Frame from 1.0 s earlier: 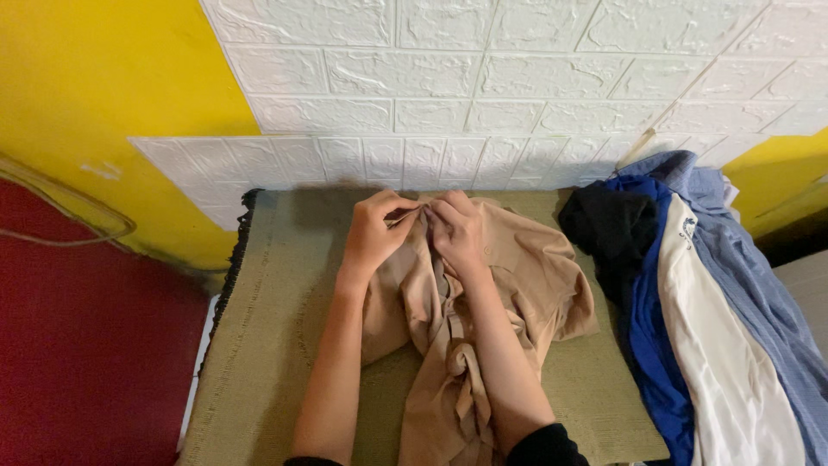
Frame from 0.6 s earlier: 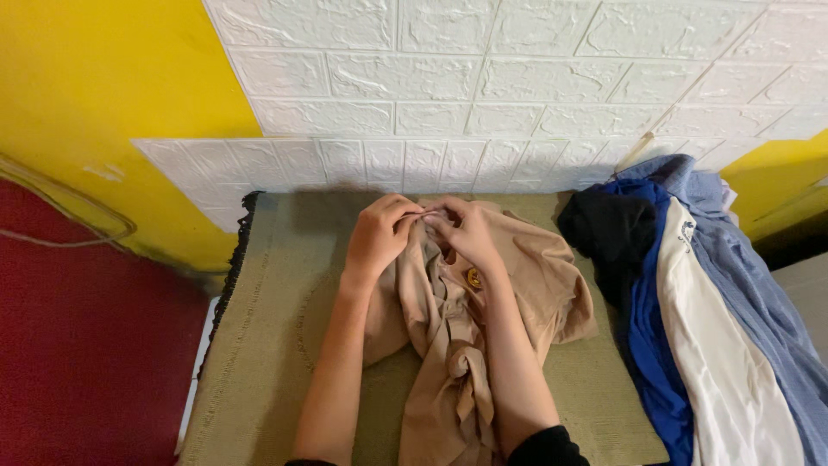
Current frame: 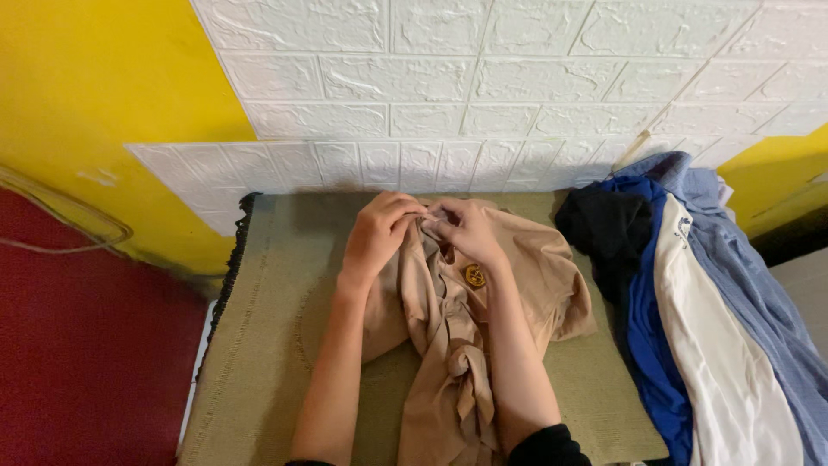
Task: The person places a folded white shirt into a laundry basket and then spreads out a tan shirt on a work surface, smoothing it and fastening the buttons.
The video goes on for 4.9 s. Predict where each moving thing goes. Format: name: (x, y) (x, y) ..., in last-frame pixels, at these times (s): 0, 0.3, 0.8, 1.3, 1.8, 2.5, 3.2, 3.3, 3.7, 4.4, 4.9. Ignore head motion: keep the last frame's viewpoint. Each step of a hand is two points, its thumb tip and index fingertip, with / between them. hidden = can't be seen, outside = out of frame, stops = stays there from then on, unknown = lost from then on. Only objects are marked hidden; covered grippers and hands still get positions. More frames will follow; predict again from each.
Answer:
left hand: (414, 213)/(420, 209) (409, 215)/(412, 203) (410, 213)/(405, 205) (415, 212)/(412, 204) (415, 211)/(414, 205) (414, 203)/(416, 204) (402, 228)/(403, 229) (404, 226)/(406, 228) (414, 209)/(411, 212) (420, 211)/(415, 212) (415, 204)/(410, 207)
right hand: (425, 223)/(429, 216) (434, 218)/(425, 206) (434, 217)/(429, 207) (431, 211)/(435, 208) (431, 214)/(440, 217) (438, 214)/(431, 201) (424, 221)/(427, 213) (426, 220)/(431, 212) (429, 203)/(428, 213) (438, 204)/(442, 214) (428, 209)/(436, 216)

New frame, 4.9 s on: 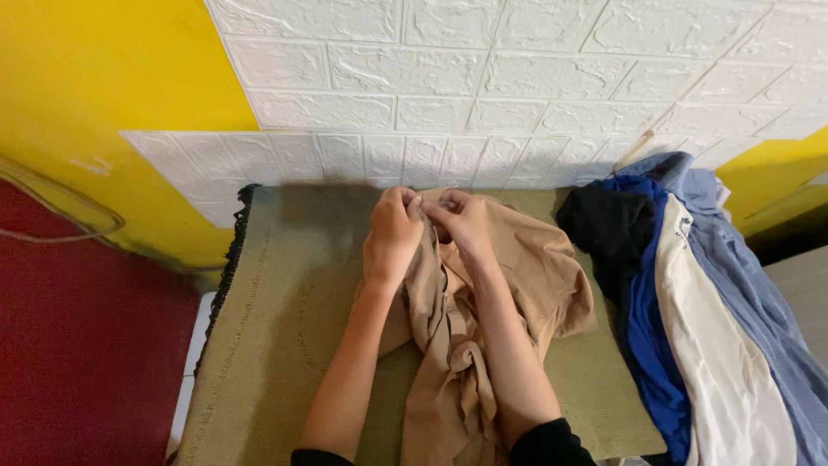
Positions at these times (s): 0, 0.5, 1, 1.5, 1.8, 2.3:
right hand: (429, 204)/(438, 210) (434, 204)/(441, 210) (431, 199)/(440, 204) (441, 191)/(443, 209) (444, 195)/(441, 205) (430, 202)/(435, 200)

